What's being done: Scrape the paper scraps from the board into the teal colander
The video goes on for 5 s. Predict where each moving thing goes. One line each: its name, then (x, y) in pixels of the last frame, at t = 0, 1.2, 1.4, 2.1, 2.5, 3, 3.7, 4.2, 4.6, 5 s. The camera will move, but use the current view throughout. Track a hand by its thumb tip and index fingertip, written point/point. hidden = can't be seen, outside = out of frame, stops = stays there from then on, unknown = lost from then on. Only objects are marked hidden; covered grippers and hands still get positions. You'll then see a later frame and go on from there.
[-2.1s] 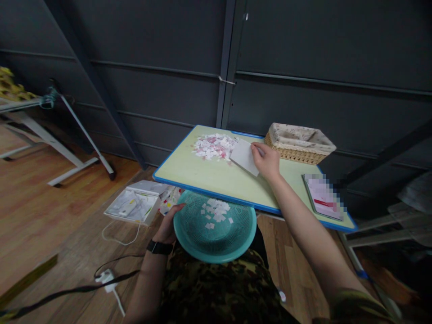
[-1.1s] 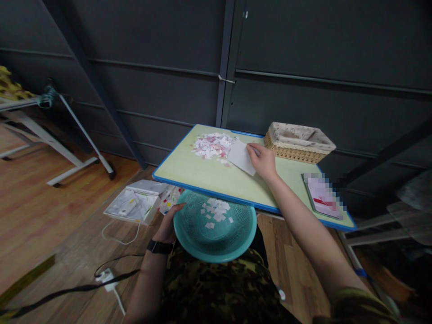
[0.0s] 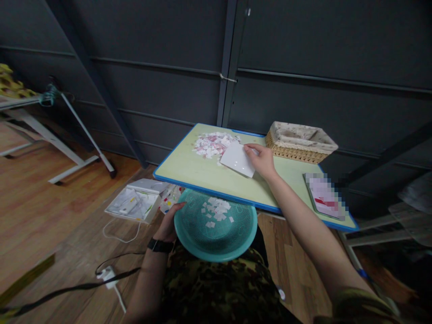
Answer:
white card: (236, 159) (236, 163) (236, 162) (238, 161) (239, 161) (238, 161) (240, 163) (246, 159) (237, 164) (243, 165)
right hand: (245, 148)/(242, 147) (242, 152)/(240, 152) (243, 151)/(241, 151) (245, 149)/(243, 149) (245, 150)/(242, 150) (245, 150)/(243, 149) (245, 150)/(242, 151) (252, 147)/(250, 148) (242, 156)/(241, 154) (244, 158)/(244, 152)

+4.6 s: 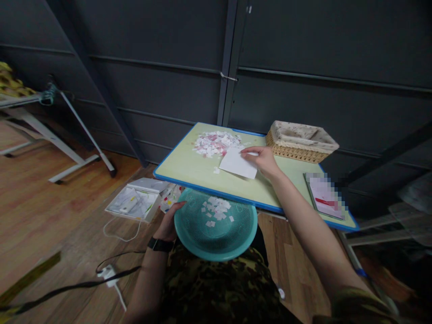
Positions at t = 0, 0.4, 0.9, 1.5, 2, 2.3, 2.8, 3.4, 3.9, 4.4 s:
white card: (238, 163) (244, 165) (240, 166) (236, 168) (227, 180) (236, 159) (225, 170) (268, 164) (271, 155) (246, 145)
small cluster of paper scraps: (217, 170) (221, 172) (222, 173) (217, 178) (212, 191) hidden hidden hidden hidden hidden
right hand: (242, 155)/(241, 153) (245, 157)/(245, 152) (244, 160)/(244, 155) (239, 163)/(241, 157) (232, 175)/(232, 170) (243, 156)/(250, 155) (228, 166)/(241, 169) (273, 161)/(283, 164) (277, 157)/(278, 160) (255, 142)/(255, 138)

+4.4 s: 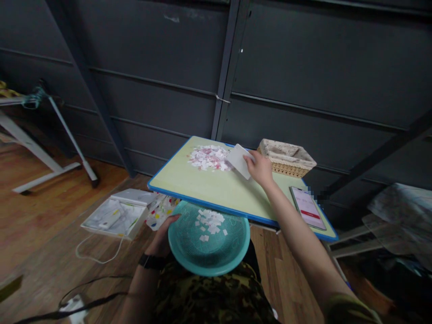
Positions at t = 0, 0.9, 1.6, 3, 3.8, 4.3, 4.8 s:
white card: (239, 160) (235, 165) (238, 169) (242, 173) (243, 173) (245, 170) (247, 172)
right hand: (247, 158)/(247, 154) (242, 160)/(240, 156) (244, 161)/(242, 159) (246, 164)/(243, 162) (248, 165)/(245, 164) stops

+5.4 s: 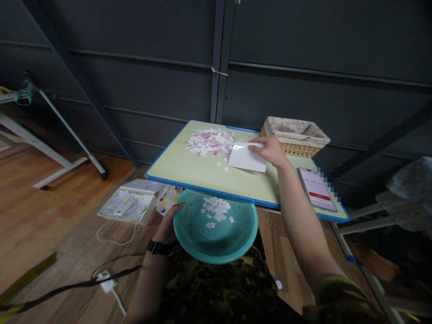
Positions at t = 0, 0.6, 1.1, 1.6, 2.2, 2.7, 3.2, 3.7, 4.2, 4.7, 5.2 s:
white card: (247, 157) (245, 154) (239, 155) (231, 159) (222, 177) (245, 146) (244, 151) (243, 153) (240, 154) (242, 158) (243, 154)
small cluster of paper scraps: (223, 167) (224, 167) (223, 168) (222, 170) (214, 192) hidden hidden hidden hidden hidden hidden
right hand: (252, 146)/(249, 145) (250, 146)/(247, 144) (245, 146)/(242, 144) (235, 154)/(237, 150) (226, 172)/(228, 167) (254, 135)/(253, 135) (250, 140)/(247, 141) (249, 141)/(247, 141) (246, 143)/(243, 142) (246, 146)/(243, 146) (249, 143)/(246, 143)

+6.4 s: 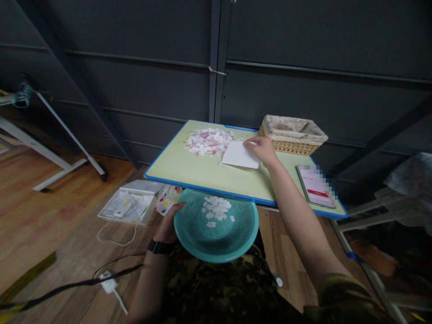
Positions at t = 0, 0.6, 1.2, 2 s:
white card: (240, 155) (237, 156) (237, 159) (237, 163)
right hand: (246, 144)/(243, 144) (241, 144)/(240, 144) (240, 147)/(238, 147) (236, 152)/(239, 153)

